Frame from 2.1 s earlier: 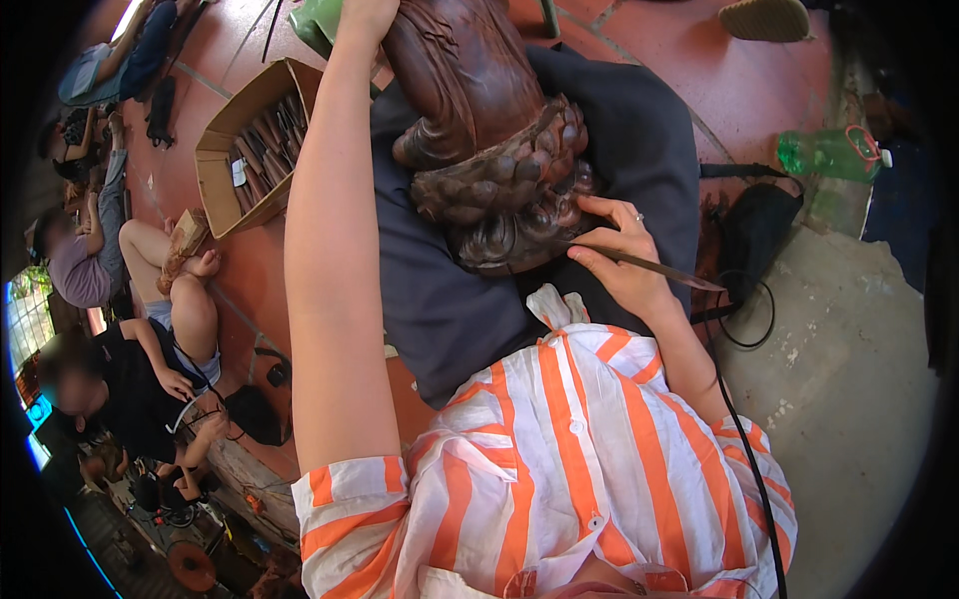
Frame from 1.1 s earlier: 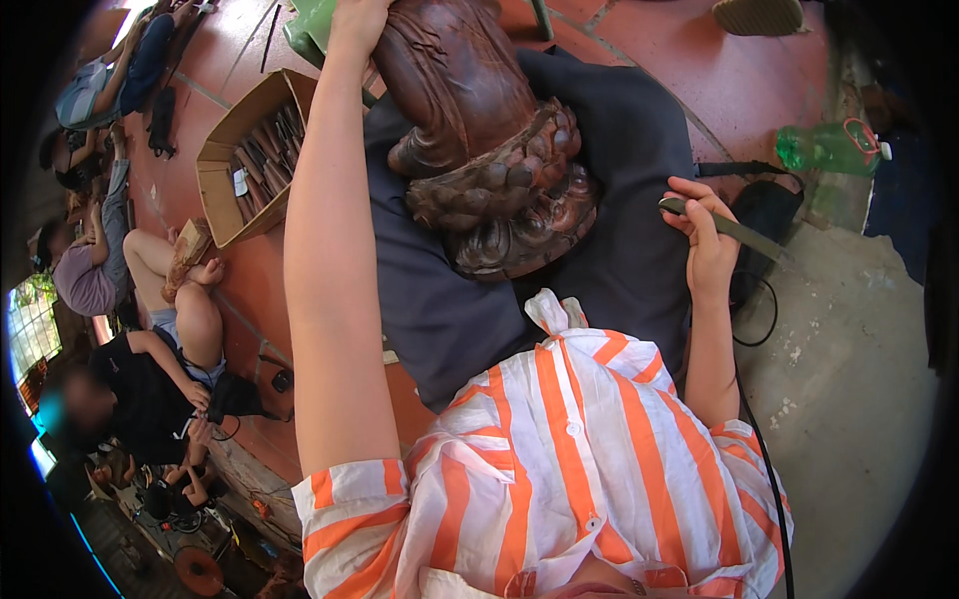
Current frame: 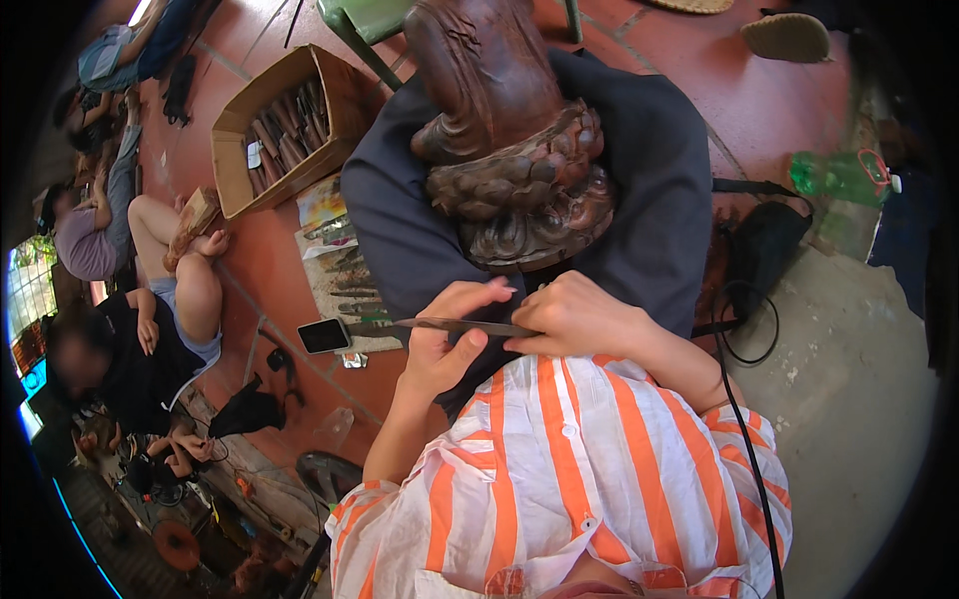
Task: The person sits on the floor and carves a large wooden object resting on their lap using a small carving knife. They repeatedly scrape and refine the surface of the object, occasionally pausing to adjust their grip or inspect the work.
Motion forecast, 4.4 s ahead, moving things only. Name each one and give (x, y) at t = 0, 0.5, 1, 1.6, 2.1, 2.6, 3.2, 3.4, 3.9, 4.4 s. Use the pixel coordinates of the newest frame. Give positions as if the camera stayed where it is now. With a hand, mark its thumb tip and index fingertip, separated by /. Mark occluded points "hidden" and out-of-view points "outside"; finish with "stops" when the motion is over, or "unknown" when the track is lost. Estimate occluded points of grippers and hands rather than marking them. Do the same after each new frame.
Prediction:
flat steel carving knife: (462, 325) (289, 308) (309, 204) outside outside stops
green-wrapped carving knife: hidden hidden hidden hidden hidden (387, 312) (387, 312) (385, 313) (377, 315) (369, 318)
left hand: (484, 319)/(497, 287) (260, 294)/(292, 284) (296, 180)/(300, 162) outside (360, 100)/(361, 83) (377, 348)/(382, 347) (381, 294)/(387, 299) (389, 289)/(393, 298) (404, 278)/(408, 288) (357, 287)/(362, 287)
right hand: (515, 348)/(548, 327) (657, 171)/(667, 174) (656, 144)/(691, 107) (662, 136)/(692, 103) (662, 131)/(690, 97) (666, 117)/(696, 87) (654, 93)/(678, 78) (650, 99)/(672, 83) (657, 105)/(677, 90) (644, 164)/(671, 114)

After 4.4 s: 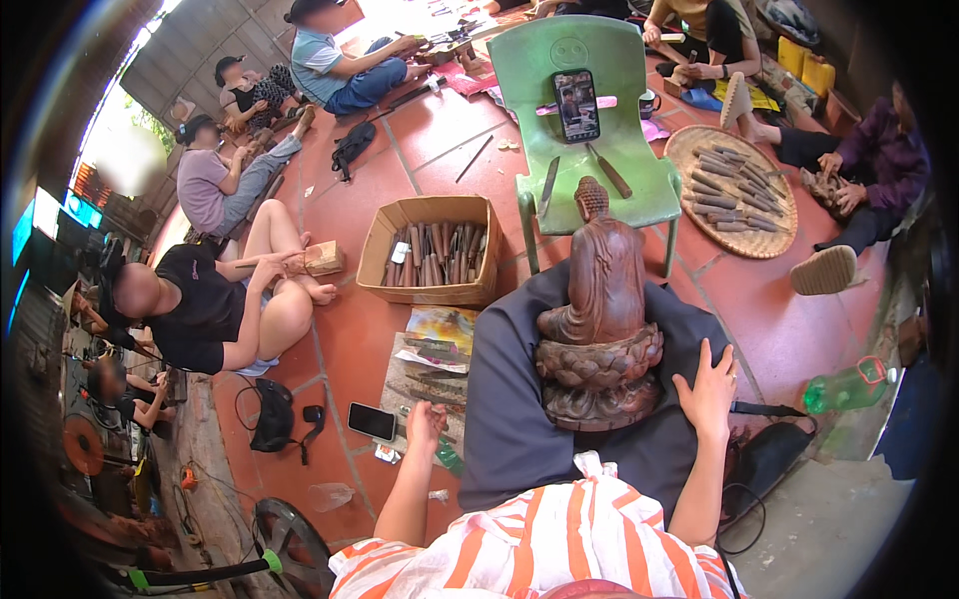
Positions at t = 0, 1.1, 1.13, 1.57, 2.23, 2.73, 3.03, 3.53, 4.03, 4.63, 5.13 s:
dark wooden Buddha statue: (602, 314) (602, 314) (602, 314) (592, 306) (588, 314) (577, 321) (563, 318) (566, 333) (578, 334) (575, 342) (569, 347)
green-wrapped carving knife: (427, 427) (689, 369) (690, 369) (691, 366) (695, 365) (691, 362) (688, 359) (690, 357) (713, 354) (719, 357) (705, 382)
left hand: (426, 400)/(429, 402) (572, 314)/(571, 298) (573, 295)/(571, 278) (603, 197)/(594, 181) (586, 204)/(578, 192) (531, 215)/(520, 211) (485, 237)/(476, 238) (472, 267)/(456, 266) (487, 255)/(466, 258) (469, 268)/(455, 268) (460, 282)/(440, 284)
right hand: (683, 377)/(711, 343) (690, 349)/(655, 365) (692, 348)/(658, 363) (687, 344)/(652, 359) (699, 340)/(663, 353) (697, 335)/(662, 346) (700, 330)/(667, 342) (707, 327)/(675, 335) (718, 323)/(688, 327) (712, 328)/(680, 331) (705, 350)/(677, 346)

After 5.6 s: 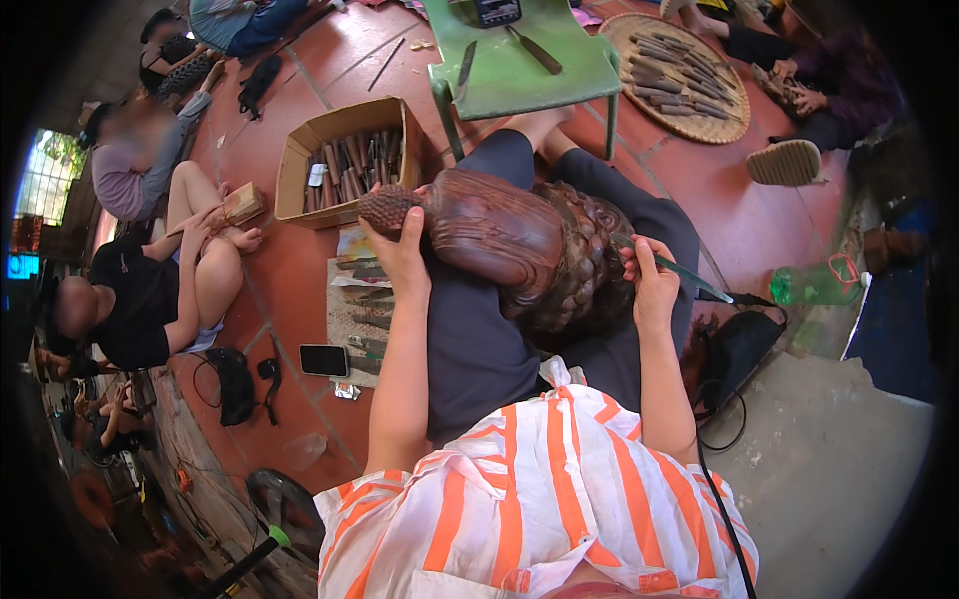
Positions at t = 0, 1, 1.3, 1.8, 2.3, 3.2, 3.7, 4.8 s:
green-wrapped carving knife: (677, 270) (682, 340) (687, 334) (674, 339) (653, 331) (641, 323) (638, 324) (665, 322)
left hand: (415, 207)/(379, 185) (388, 216)/(372, 206) (392, 213)/(374, 201) (392, 215)/(366, 194) (393, 215)/(365, 195) (401, 212)/(368, 192) stops
right hand: (643, 241)/(635, 236) (634, 298)/(642, 300) (637, 292)/(643, 294) (630, 292)/(639, 290) (620, 284)/(628, 281) (607, 288)/(612, 280) (607, 288)/(612, 282) (623, 286)/(627, 282)

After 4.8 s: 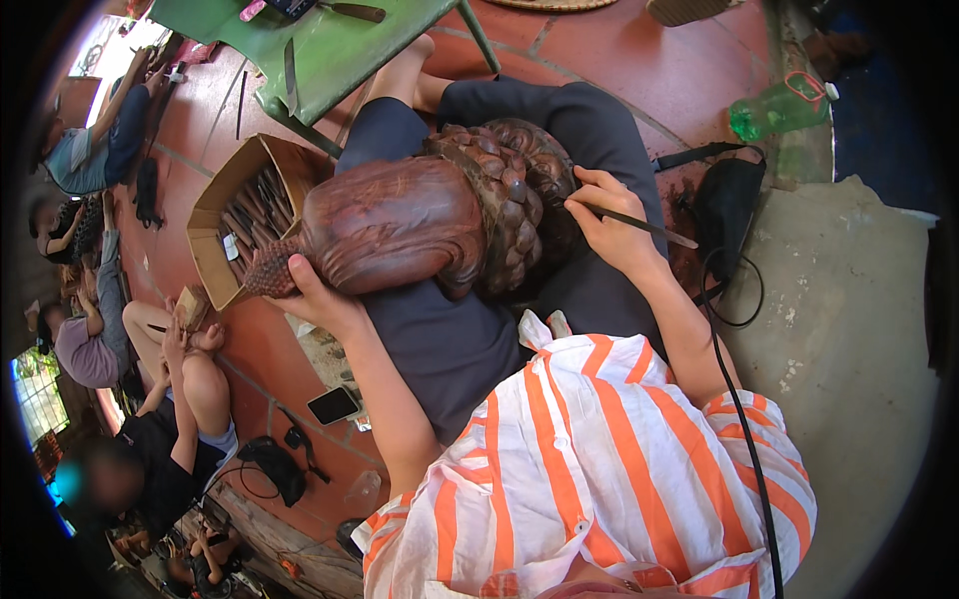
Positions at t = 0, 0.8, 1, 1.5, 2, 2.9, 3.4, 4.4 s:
green-wrapped carving knife: (635, 223) (618, 229) (632, 223) (631, 206) (634, 193) (627, 198) (630, 198) (639, 188)

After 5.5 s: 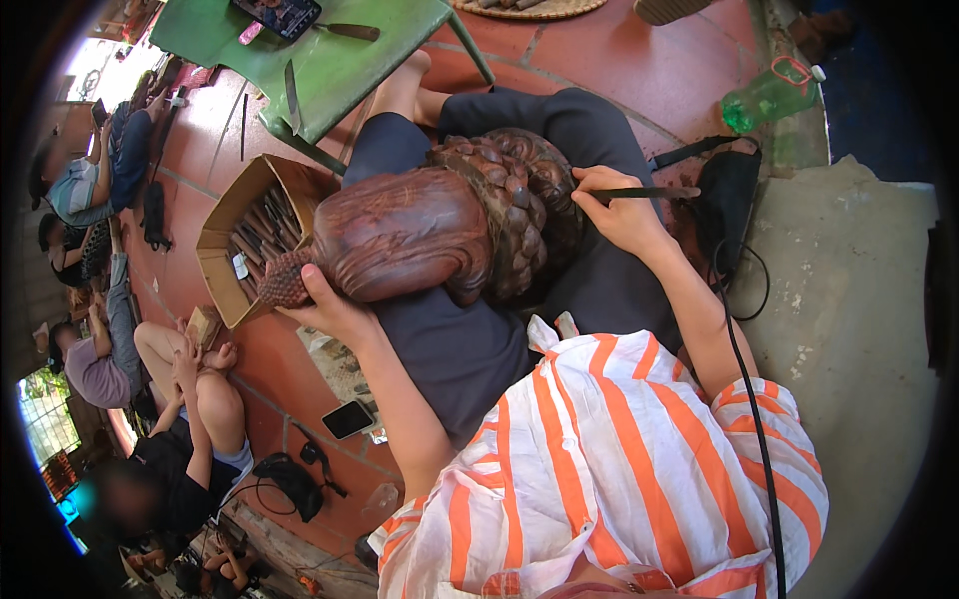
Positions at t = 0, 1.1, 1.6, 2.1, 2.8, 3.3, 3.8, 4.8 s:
green-wrapped carving knife: (640, 192) (625, 156) (612, 172) (624, 166) (620, 169) (610, 154) (608, 159) (598, 158)

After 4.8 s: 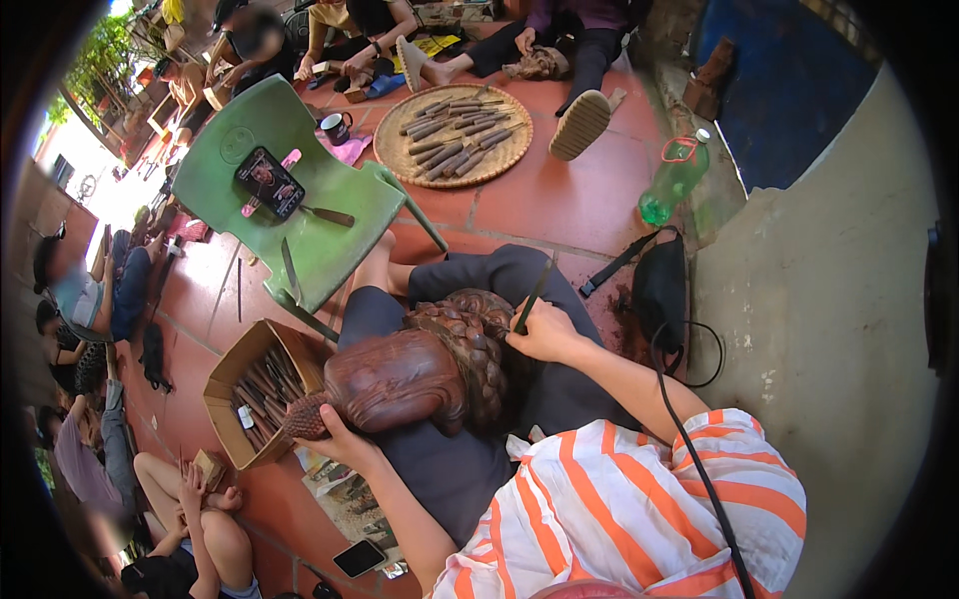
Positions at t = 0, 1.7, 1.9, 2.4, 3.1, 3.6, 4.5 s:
green-wrapped carving knife: (533, 295) (549, 285) (621, 288) (551, 307) (557, 304) (548, 320) (558, 295)
right hand: (514, 330)/(518, 327) (522, 319)/(525, 317) (555, 292)/(557, 292) (515, 340)/(520, 334) (520, 333)/(525, 328) (518, 338)/(522, 330) (522, 330)/(527, 326)

